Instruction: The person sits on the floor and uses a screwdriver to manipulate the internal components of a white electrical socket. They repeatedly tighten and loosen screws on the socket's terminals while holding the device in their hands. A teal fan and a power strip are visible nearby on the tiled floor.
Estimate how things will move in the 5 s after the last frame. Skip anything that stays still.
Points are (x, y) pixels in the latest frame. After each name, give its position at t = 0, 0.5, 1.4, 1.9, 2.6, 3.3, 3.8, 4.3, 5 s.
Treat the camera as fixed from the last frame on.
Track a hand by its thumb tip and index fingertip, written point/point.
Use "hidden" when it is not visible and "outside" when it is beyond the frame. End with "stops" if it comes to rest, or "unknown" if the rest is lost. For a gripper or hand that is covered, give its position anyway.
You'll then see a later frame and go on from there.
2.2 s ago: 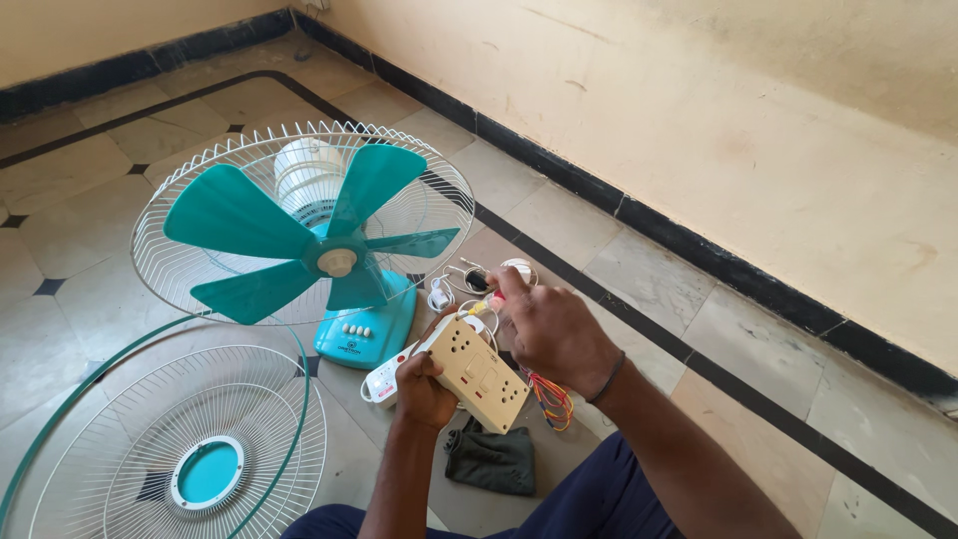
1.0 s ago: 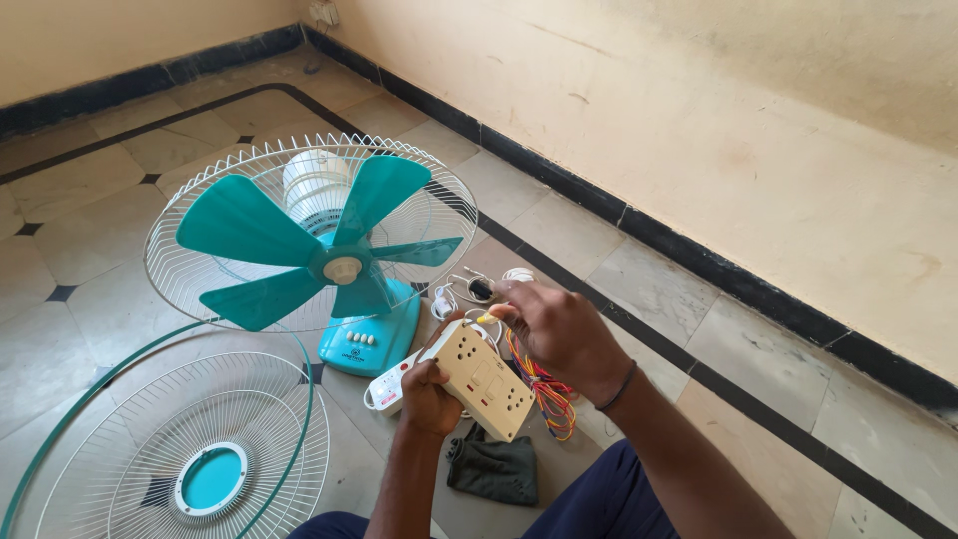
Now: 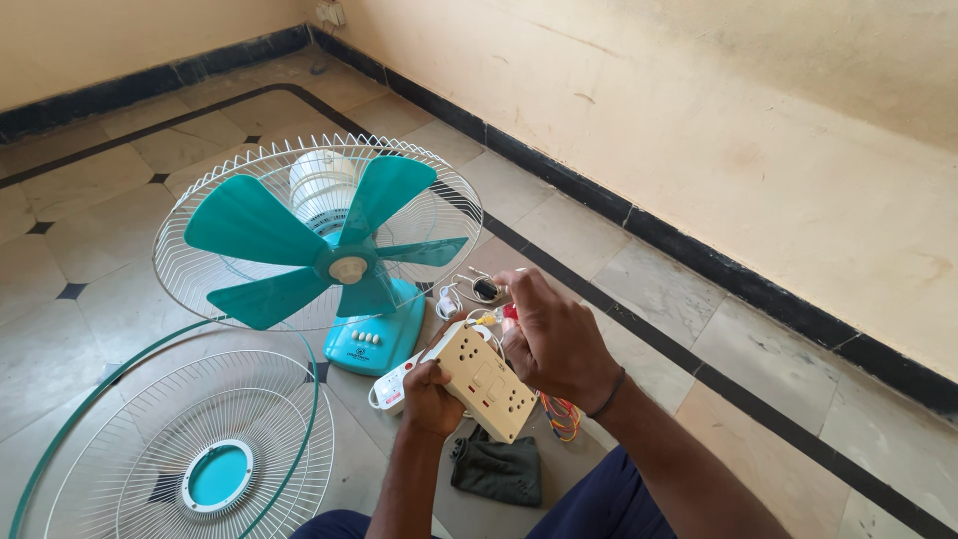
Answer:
right hand: (509, 317)/(500, 279) (497, 314)/(500, 291) (488, 309)/(492, 292) (491, 316)/(516, 310) (507, 316)/(501, 284) (500, 319)/(496, 296) (476, 324)/(519, 329) (487, 333)/(482, 306) (490, 317)/(479, 289)

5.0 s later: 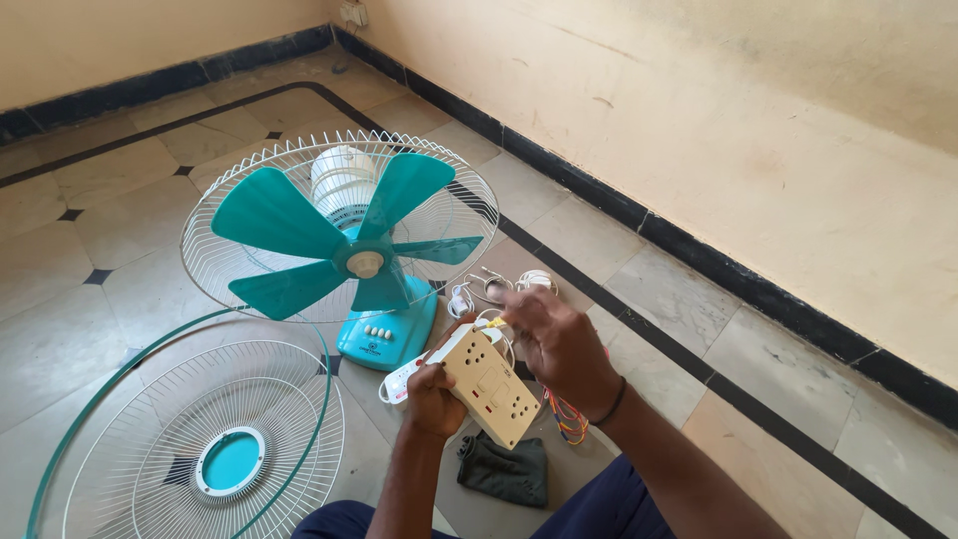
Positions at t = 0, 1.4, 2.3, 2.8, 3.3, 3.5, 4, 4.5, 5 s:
cream electrical socket box: (486, 386) (475, 392) (477, 393) (475, 391) (469, 385) (468, 385) (457, 377) (472, 387) (474, 389)
yellow and red screwdriver: (498, 322) (521, 312) (494, 337) (495, 341) (495, 341) (497, 341) (522, 330) (482, 372) (485, 374)
left hand: (443, 383)/(476, 318) (422, 391)/(462, 316) (427, 393)/(467, 317) (430, 390)/(463, 318) (429, 385)/(457, 315) (434, 387)/(460, 313) (410, 377)/(441, 306) (429, 384)/(466, 314) (433, 388)/(471, 315)
right hand: (505, 316)/(495, 289) (533, 308)/(536, 298) (503, 344)/(506, 328) (510, 357)/(507, 333) (505, 348)/(531, 344) (507, 340)/(537, 346) (534, 342)/(540, 330) (492, 387)/(499, 360) (495, 392)/(500, 366)

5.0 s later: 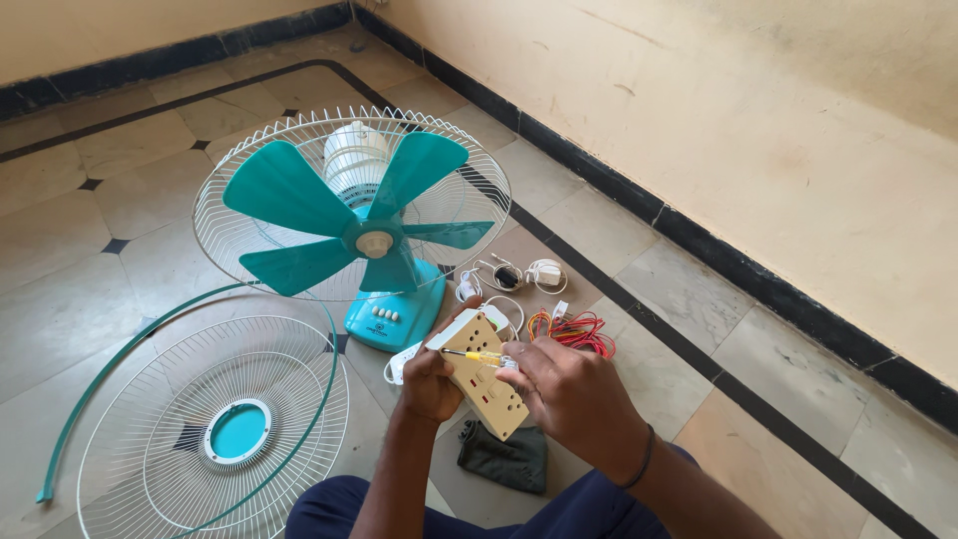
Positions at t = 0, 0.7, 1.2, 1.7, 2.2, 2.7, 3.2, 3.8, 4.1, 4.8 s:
left hand: (438, 370)/(479, 300) (445, 370)/(481, 303) (451, 367)/(483, 308) (449, 369)/(481, 306) (452, 371)/(484, 309) (454, 371)/(490, 310) (447, 372)/(483, 309) (455, 373)/(491, 315) (452, 371)/(488, 309) (450, 369)/(484, 309)
right hand: (501, 376)/(507, 351) (531, 395)/(502, 357) (523, 397)/(509, 369) (514, 379)/(487, 322) (515, 375)/(503, 347) (517, 382)/(510, 373) (500, 357)/(491, 344) (524, 372)/(501, 346) (499, 372)/(508, 352) (502, 373)/(510, 362)

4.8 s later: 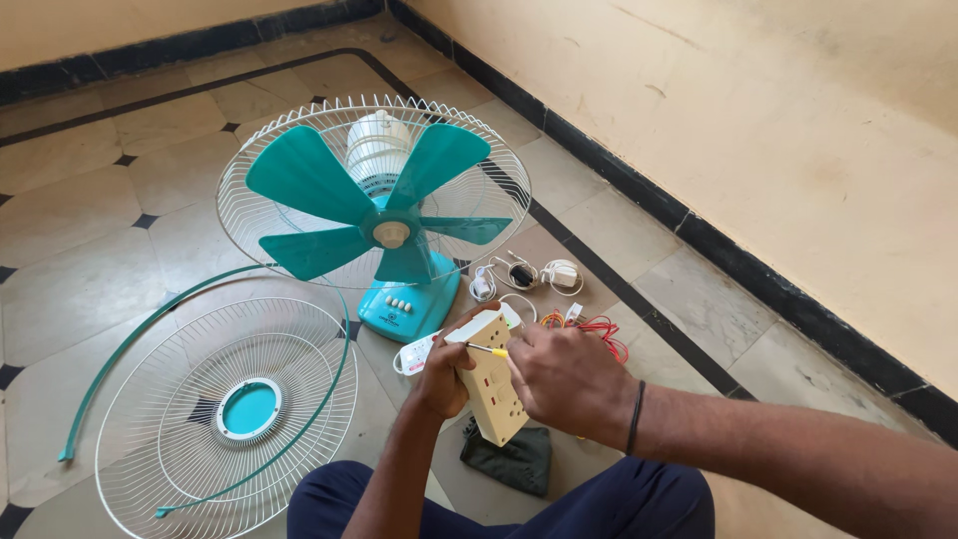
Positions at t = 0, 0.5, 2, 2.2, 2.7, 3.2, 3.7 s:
cream electrical socket box: (488, 379) (490, 379) (488, 363) (490, 362) (488, 351) (488, 340) (494, 338)
yellow and red screwdriver: (498, 352) (499, 352) (487, 331) (490, 327) (482, 313) (484, 301) (507, 285)
left hand: (462, 364)/(499, 307) (462, 363)/(500, 308) (457, 345)/(492, 296) (455, 343)/(494, 294) (458, 330)/(474, 290) (460, 317)/(475, 285) (466, 312)/(481, 281)
right hand: (513, 371)/(522, 362) (508, 366)/(526, 360) (488, 336)/(504, 323) (496, 337)/(496, 319) (485, 320)/(492, 308) (483, 304)/(506, 299) (489, 295)/(508, 277)

